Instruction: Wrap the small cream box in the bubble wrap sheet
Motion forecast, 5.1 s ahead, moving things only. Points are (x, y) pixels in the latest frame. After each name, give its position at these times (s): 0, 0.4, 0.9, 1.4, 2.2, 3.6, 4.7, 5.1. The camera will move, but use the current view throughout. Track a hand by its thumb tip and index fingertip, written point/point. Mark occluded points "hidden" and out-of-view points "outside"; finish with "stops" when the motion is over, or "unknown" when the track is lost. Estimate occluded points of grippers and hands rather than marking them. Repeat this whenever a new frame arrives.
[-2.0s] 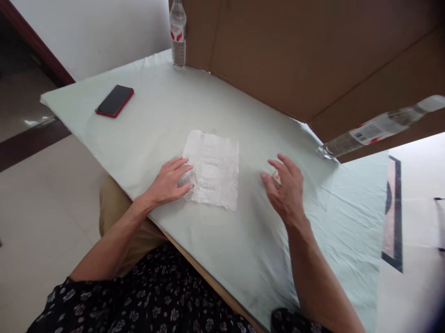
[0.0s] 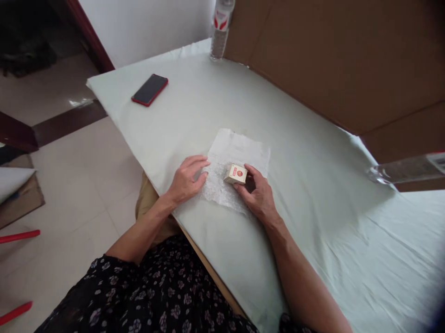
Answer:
bubble wrap sheet: (235, 168) (235, 168) (235, 168) (235, 168) (235, 168) (243, 159) (240, 161) (239, 161)
left hand: (202, 171)/(208, 164) (128, 144)/(137, 143) unknown
right hand: (234, 183)/(241, 164) (234, 183)/(242, 164) (234, 183)/(242, 164) (236, 184)/(242, 164) (236, 183)/(241, 164) (248, 175)/(250, 181) (234, 183)/(229, 178) (233, 181)/(229, 178)

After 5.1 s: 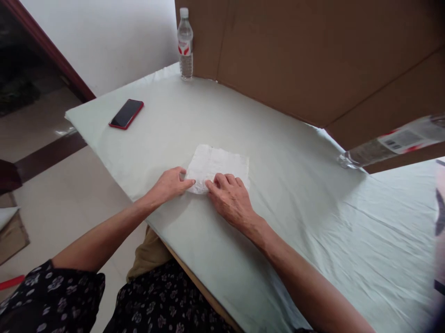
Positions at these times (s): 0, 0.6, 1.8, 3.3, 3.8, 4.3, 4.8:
bubble wrap sheet: (217, 167) (221, 167) (227, 175) (219, 168) stops
left hand: (192, 180)/(186, 173) (204, 178)/(203, 175) (216, 186)/(220, 184) (216, 191)/(220, 165) (217, 186)/(218, 175) (215, 186)/(217, 181) (217, 185)/(225, 183)
right hand: (212, 188)/(209, 186) (211, 188)/(208, 184) (240, 193)/(246, 183) (222, 193)/(218, 172) (226, 193)/(218, 169) (231, 176)/(228, 165) (228, 174)/(224, 165)

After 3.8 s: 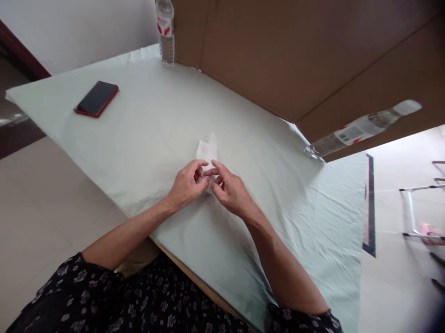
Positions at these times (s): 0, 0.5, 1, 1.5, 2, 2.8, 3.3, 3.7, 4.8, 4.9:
bubble wrap sheet: (207, 160) (208, 163) (206, 161) (208, 161) (210, 161) (211, 185) (207, 188) (207, 185) (203, 182) (204, 182)
left hand: (207, 178)/(207, 167) (204, 178)/(207, 173) (207, 177)/(215, 175) (206, 177)/(214, 175) (204, 177)/(212, 175) (205, 181)/(204, 176) (194, 189)/(208, 175) (206, 177)/(203, 181) (206, 188)/(208, 178) (207, 188)/(209, 178)
right hand: (215, 184)/(208, 161) (221, 168)/(217, 157) (217, 166)/(213, 157) (206, 157)/(211, 156) (206, 155)/(209, 155) (211, 182)/(203, 180) (211, 189)/(201, 178) (209, 175)/(208, 180) (206, 183)/(202, 176) (206, 183)/(201, 176)

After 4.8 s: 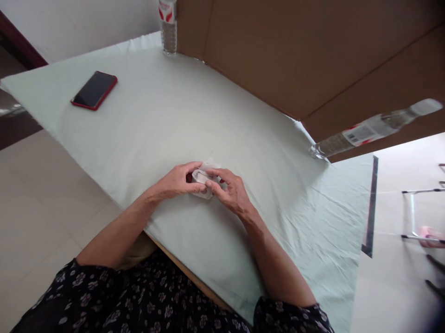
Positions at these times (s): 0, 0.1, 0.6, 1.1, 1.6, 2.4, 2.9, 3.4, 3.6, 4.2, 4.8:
small cream box with red logo: (204, 190) (204, 190) (203, 188) (202, 190) (203, 189) (203, 187) (202, 183) stops
left hand: (206, 187)/(207, 177) (206, 187)/(209, 176) (208, 185)/(210, 170) (206, 184)/(209, 174) (205, 184)/(208, 168) (206, 183)/(208, 175) (204, 176)/(204, 172) (199, 176)/(203, 169) stops
right hand: (206, 181)/(202, 174) (205, 181)/(201, 174) (211, 179)/(214, 159) (205, 185)/(209, 161) (215, 169)/(214, 159) (207, 164)/(208, 156) (206, 167)/(204, 166) (206, 167)/(204, 167) (207, 168)/(203, 169) (206, 176)/(201, 176) (219, 180)/(219, 168)

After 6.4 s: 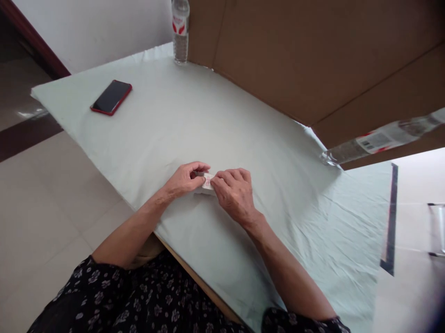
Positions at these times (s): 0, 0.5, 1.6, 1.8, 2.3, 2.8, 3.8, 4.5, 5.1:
small cream box with red logo: (207, 183) (212, 185) (210, 184) (210, 184) (210, 184) (210, 184) (210, 184) (210, 184) (231, 178)
bubble wrap sheet: (206, 184) (212, 184) (211, 183) (211, 181) (216, 171) (215, 173) (210, 165) (213, 181) (210, 183)
left hand: (205, 179)/(211, 169) (213, 186)/(213, 164) (208, 171)/(213, 164) (205, 168)/(213, 161) (207, 170)/(202, 156) (207, 169)/(200, 166) (181, 151)/(178, 145) (191, 181)/(193, 180) (179, 174)/(180, 158)
right hand: (215, 179)/(212, 185) (222, 168)/(218, 171) (212, 169)/(223, 171) (218, 169)/(222, 170) (230, 159)/(228, 162) (225, 161)/(217, 160) (244, 155)/(245, 156) (222, 219)/(214, 214) (230, 185)/(230, 168)

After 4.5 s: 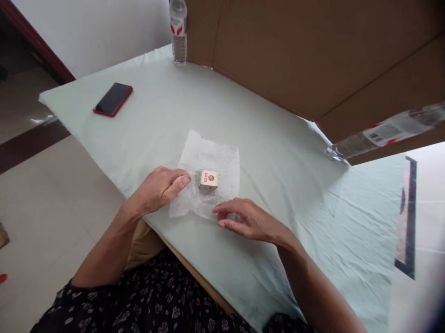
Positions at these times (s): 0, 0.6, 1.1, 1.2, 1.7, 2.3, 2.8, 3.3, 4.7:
small cream box with red logo: (208, 180) (229, 175) (273, 181) (273, 181) (270, 181) (252, 175) (210, 179) stops
left hand: (188, 178)/(191, 178) (178, 173)/(179, 158) (182, 171)/(182, 157) (190, 180)/(192, 165) (195, 204)/(195, 176) (200, 196)/(201, 174) (200, 201)/(198, 174) (199, 201)/(197, 172) unknown
right hand: (220, 216)/(212, 211) (228, 182)/(228, 166) (231, 194)/(233, 176) (211, 204)/(215, 177) (259, 187)/(269, 170) (249, 184)/(258, 166) (212, 187)/(211, 170) (211, 188)/(211, 169) (220, 187)/(219, 172)

